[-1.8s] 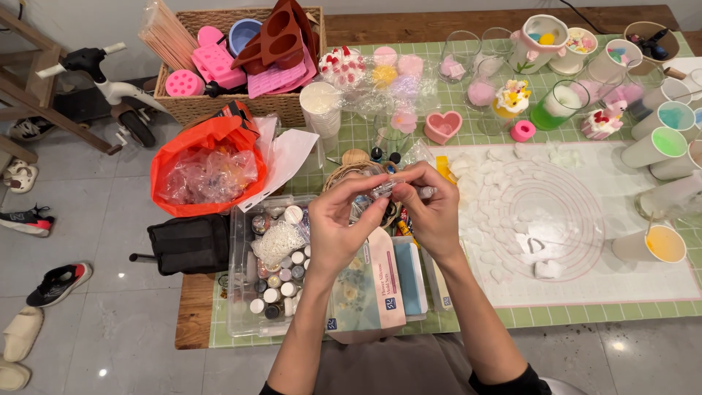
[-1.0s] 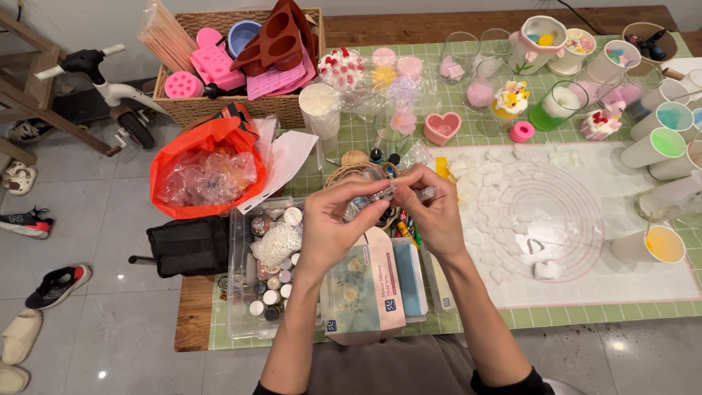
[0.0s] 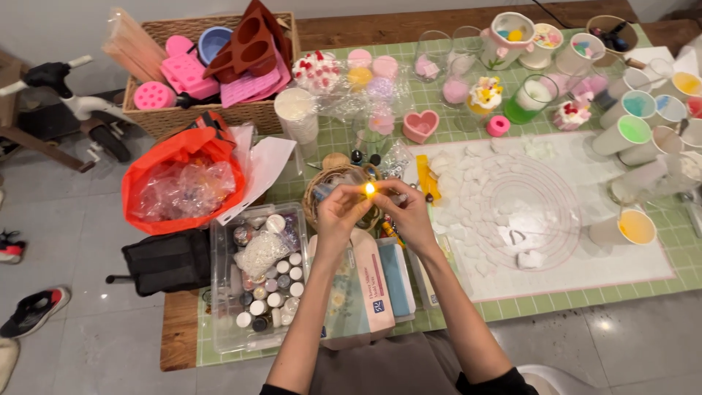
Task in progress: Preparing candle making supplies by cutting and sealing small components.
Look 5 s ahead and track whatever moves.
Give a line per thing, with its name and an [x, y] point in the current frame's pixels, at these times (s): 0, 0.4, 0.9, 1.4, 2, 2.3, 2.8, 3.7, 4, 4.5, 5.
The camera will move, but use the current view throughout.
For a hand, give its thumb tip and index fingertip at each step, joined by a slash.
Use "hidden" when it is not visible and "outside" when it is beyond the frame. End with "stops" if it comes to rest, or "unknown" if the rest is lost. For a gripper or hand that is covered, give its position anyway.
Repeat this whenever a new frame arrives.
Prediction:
small amber LED candle light: [369, 192] [371, 194] [371, 194] [366, 195] [351, 191] stops
left hand: [368, 201]/[366, 191] [368, 192]/[376, 187] [367, 194]/[376, 186] [362, 202]/[374, 187] [354, 197]/[362, 183] [355, 194]/[362, 181] [366, 206]/[364, 193] [362, 200]/[359, 189] stops
right hand: [374, 198]/[371, 190] [382, 193]/[372, 203] [380, 193]/[370, 212] [375, 198]/[367, 213] [377, 200]/[371, 195] [387, 191]/[370, 194] [388, 192]/[373, 191] [371, 210]/[373, 191] [367, 208]/[370, 194] [372, 207]/[365, 210] [373, 205]/[366, 205]

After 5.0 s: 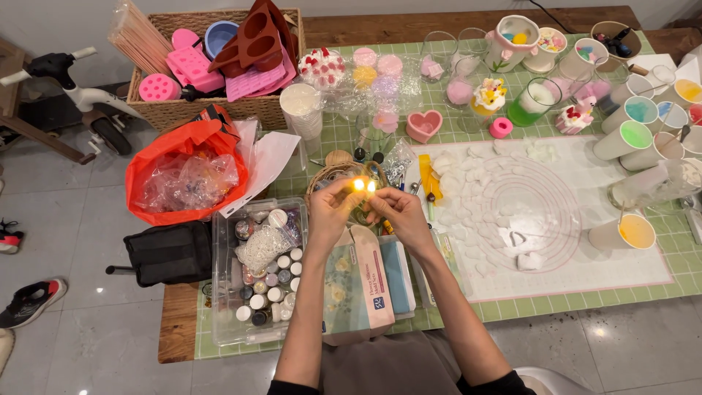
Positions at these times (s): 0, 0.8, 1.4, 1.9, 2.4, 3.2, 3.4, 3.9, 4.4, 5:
small amber LED candle light: [358, 187] [353, 191] [359, 193] [384, 201] [345, 180] [345, 171] [331, 169] [351, 181] stops
small warm-white LED candle light: [371, 190] [373, 186] [388, 173] [377, 154] [377, 166] [341, 212] [365, 190] [374, 177] [364, 185] [358, 183]
left hand: [362, 193]/[365, 180] [351, 191]/[364, 180] [352, 190]/[364, 184] [377, 197]/[382, 197] [347, 185]/[352, 174] [341, 172]/[354, 166] [322, 167]/[343, 165] [348, 183]/[360, 178] [361, 187]/[366, 182] [359, 185]/[366, 183]
right hand: [375, 200]/[368, 200] [384, 193]/[372, 204] [396, 179]/[383, 181] [385, 164]/[380, 172] [389, 175]/[383, 182] [356, 213]/[356, 224] [373, 198]/[367, 207] [381, 185]/[371, 186] [375, 195]/[365, 202] [370, 197]/[361, 199]

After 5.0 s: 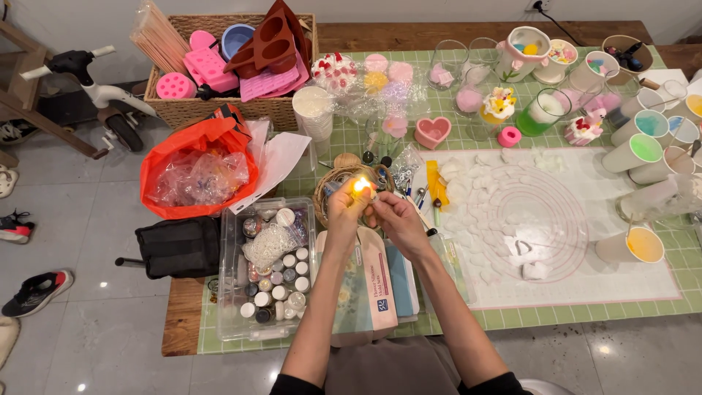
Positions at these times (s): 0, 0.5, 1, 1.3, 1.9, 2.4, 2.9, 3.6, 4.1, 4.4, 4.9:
small amber LED candle light: [358, 188] [361, 191] [367, 190] [365, 188] [343, 183] [345, 182] [343, 183] [342, 184] [341, 184] [342, 186] [340, 190]
small warm-white LED candle light: [367, 188] [371, 191] [383, 187] [381, 185] [392, 187] [387, 185] [379, 188] [378, 189] [375, 192] [373, 193] [369, 199]
left hand: [368, 189]/[375, 188] [373, 190]/[376, 190] [378, 195]/[381, 190] [376, 191]/[381, 183] [340, 177]/[356, 191] [363, 185]/[364, 184] [378, 194]/[357, 188] [376, 194]/[362, 187] [375, 199]/[360, 190] [373, 199]/[354, 194] [370, 205]/[357, 196]
right hand: [378, 202]/[369, 203] [378, 203]/[372, 204] [384, 201]/[374, 204] [396, 194]/[380, 203] [405, 189]/[390, 194] [397, 194]/[388, 201] [381, 204]/[371, 208] [387, 204]/[376, 205] [387, 202]/[379, 211] [385, 202]/[372, 208] [377, 208]/[369, 193]

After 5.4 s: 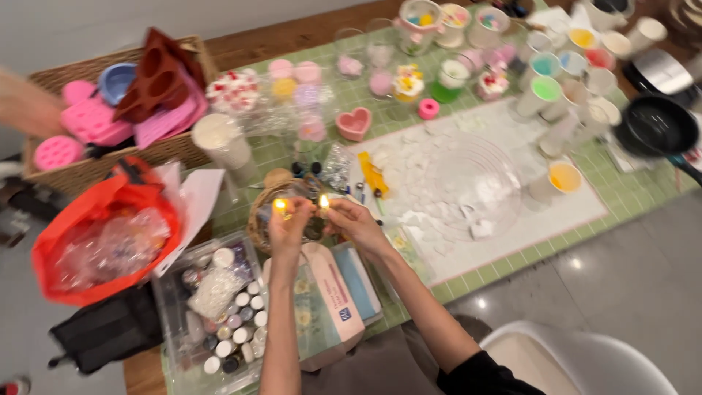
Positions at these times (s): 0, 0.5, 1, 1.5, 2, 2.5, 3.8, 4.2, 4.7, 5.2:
small amber LED candle light: [282, 207] [335, 185] [378, 179] [347, 189] hidden hidden [433, 167] [466, 157] stops
small warm-white LED candle light: [325, 206] [405, 190] [461, 172] [396, 193] [381, 194] [381, 192] [455, 131] [463, 128] [464, 126] [458, 127]
left hand: [306, 207]/[299, 207] [325, 175]/[343, 188] [369, 170]/[375, 169] [353, 192]/[356, 181] [360, 193]/[353, 190] [354, 193]/[349, 192] [426, 172]/[422, 160] [467, 164]/[457, 153] [461, 163]/[456, 154] [463, 163]/[463, 151]
right hand: [330, 213]/[322, 206] [409, 195]/[402, 192] [465, 177]/[456, 176] [400, 196]/[396, 195] [384, 197]/[385, 197] [386, 194]/[383, 193] [461, 136]/[451, 131] [469, 135]/[462, 130] [469, 133]/[464, 126] [463, 134]/[458, 128]

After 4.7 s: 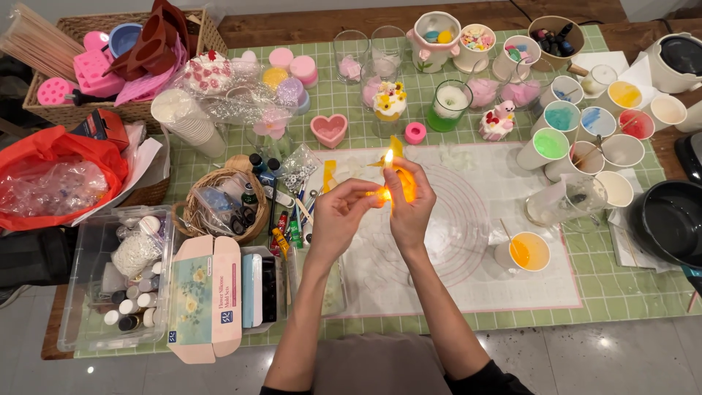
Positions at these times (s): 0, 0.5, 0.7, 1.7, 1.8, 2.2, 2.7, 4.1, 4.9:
small amber LED candle light: [381, 195] [379, 195] [378, 197] [374, 196] [375, 196] [372, 195] [377, 194] [331, 174] [349, 176]
small warm-white LED candle light: [388, 161] [382, 161] [379, 164] [381, 165] [381, 165] [378, 167] [385, 164] [362, 168] [373, 178]
left hand: [378, 201]/[376, 189] [375, 202]/[380, 188] [376, 204]/[378, 191] [380, 204]/[369, 189] [376, 202]/[369, 187] [373, 197]/[372, 186] [376, 201]/[379, 183] [320, 176]/[325, 175] [343, 183]/[344, 172]
right hand: [389, 171]/[392, 161] [384, 170]/[384, 161] [381, 172]/[379, 164] [383, 175]/[381, 167] [383, 175]/[383, 166] [382, 177]/[382, 167] [388, 172]/[386, 162] [368, 170]/[352, 166] [361, 174]/[350, 183]

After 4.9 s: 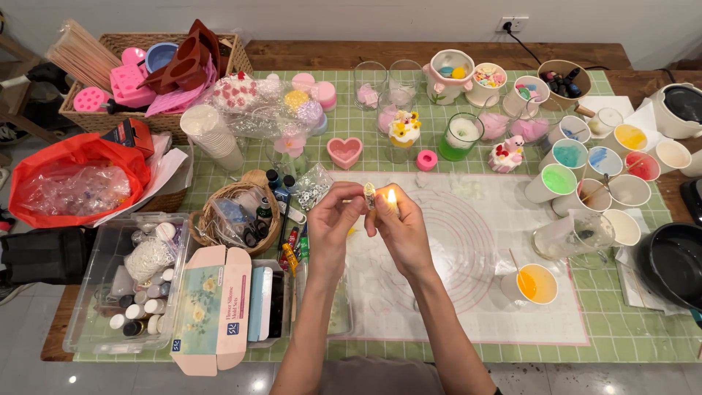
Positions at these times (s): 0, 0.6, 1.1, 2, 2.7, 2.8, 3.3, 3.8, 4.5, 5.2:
small amber LED candle light: [370, 197] [352, 203] [280, 211] hidden hidden hidden hidden hidden hidden hidden
small warm-white LED candle light: [392, 201] [378, 204] [314, 217] [177, 203] [177, 179] [182, 181] [194, 178] [183, 181] [173, 204] [174, 206]
clear plastic bag of small lights: [75, 189] [75, 189] [75, 189] [139, 189] [163, 183] [166, 182] [166, 183] [153, 180] [152, 188] [165, 192]
left hand: [363, 204]/[365, 193] [344, 201]/[352, 192] [267, 208]/[275, 209] [160, 192]/[149, 194] [157, 166]/[159, 176] [160, 167]/[162, 179] [143, 184]/[155, 183] [129, 185]/[132, 185] [130, 189]/[133, 186] [156, 208]/[158, 202]
right hand: [381, 196]/[370, 204] [375, 201]/[354, 208] [318, 199]/[283, 208] [155, 202]/[159, 205] [161, 185]/[177, 190] [168, 185]/[186, 190] [181, 180]/[196, 192] [166, 184]/[186, 193] [161, 210]/[170, 203] [175, 205]/[181, 201]

